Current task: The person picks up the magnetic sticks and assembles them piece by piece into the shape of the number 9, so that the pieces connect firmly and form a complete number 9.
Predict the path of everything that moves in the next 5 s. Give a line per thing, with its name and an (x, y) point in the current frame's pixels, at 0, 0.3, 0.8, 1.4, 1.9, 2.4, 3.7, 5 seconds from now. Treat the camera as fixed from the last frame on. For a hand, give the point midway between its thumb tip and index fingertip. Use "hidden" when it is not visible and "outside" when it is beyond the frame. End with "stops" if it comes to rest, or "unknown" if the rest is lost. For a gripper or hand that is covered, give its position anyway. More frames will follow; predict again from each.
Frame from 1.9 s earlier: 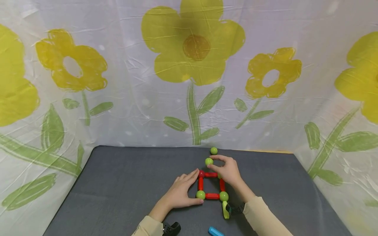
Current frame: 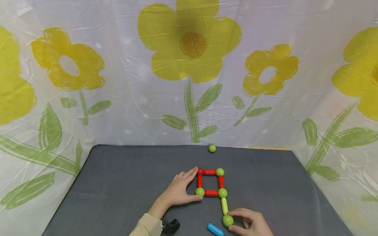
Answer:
left hand: (196, 180) (196, 180) (203, 180) (220, 189) (222, 198) (221, 208) (222, 206) (197, 180)

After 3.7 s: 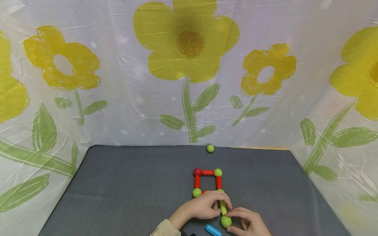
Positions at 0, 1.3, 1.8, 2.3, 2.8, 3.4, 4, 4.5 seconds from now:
left hand: (220, 207) (194, 181) (194, 181) (194, 181) (194, 181) (192, 178) (206, 218) (208, 223)
right hand: (221, 219) (219, 219) (220, 218) (222, 187) (214, 177) stops

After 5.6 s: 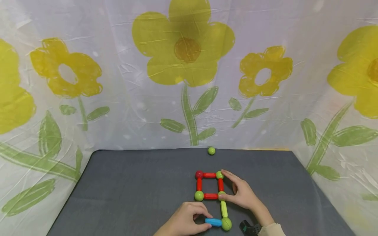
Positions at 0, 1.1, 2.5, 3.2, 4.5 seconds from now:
green magnetic ball: (211, 151) (211, 151) (211, 151) (212, 151) (203, 177)
left hand: (208, 220) (207, 223) (199, 159) (207, 148) (200, 176)

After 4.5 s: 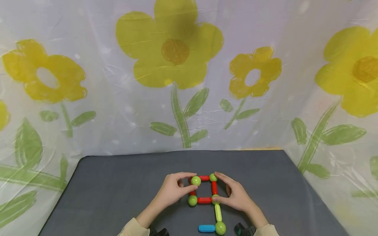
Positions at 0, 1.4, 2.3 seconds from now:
green magnetic ball: (196, 181) (192, 227) (192, 228)
left hand: (193, 180) (191, 224) (191, 226)
right hand: (209, 183) (208, 183) (206, 216)

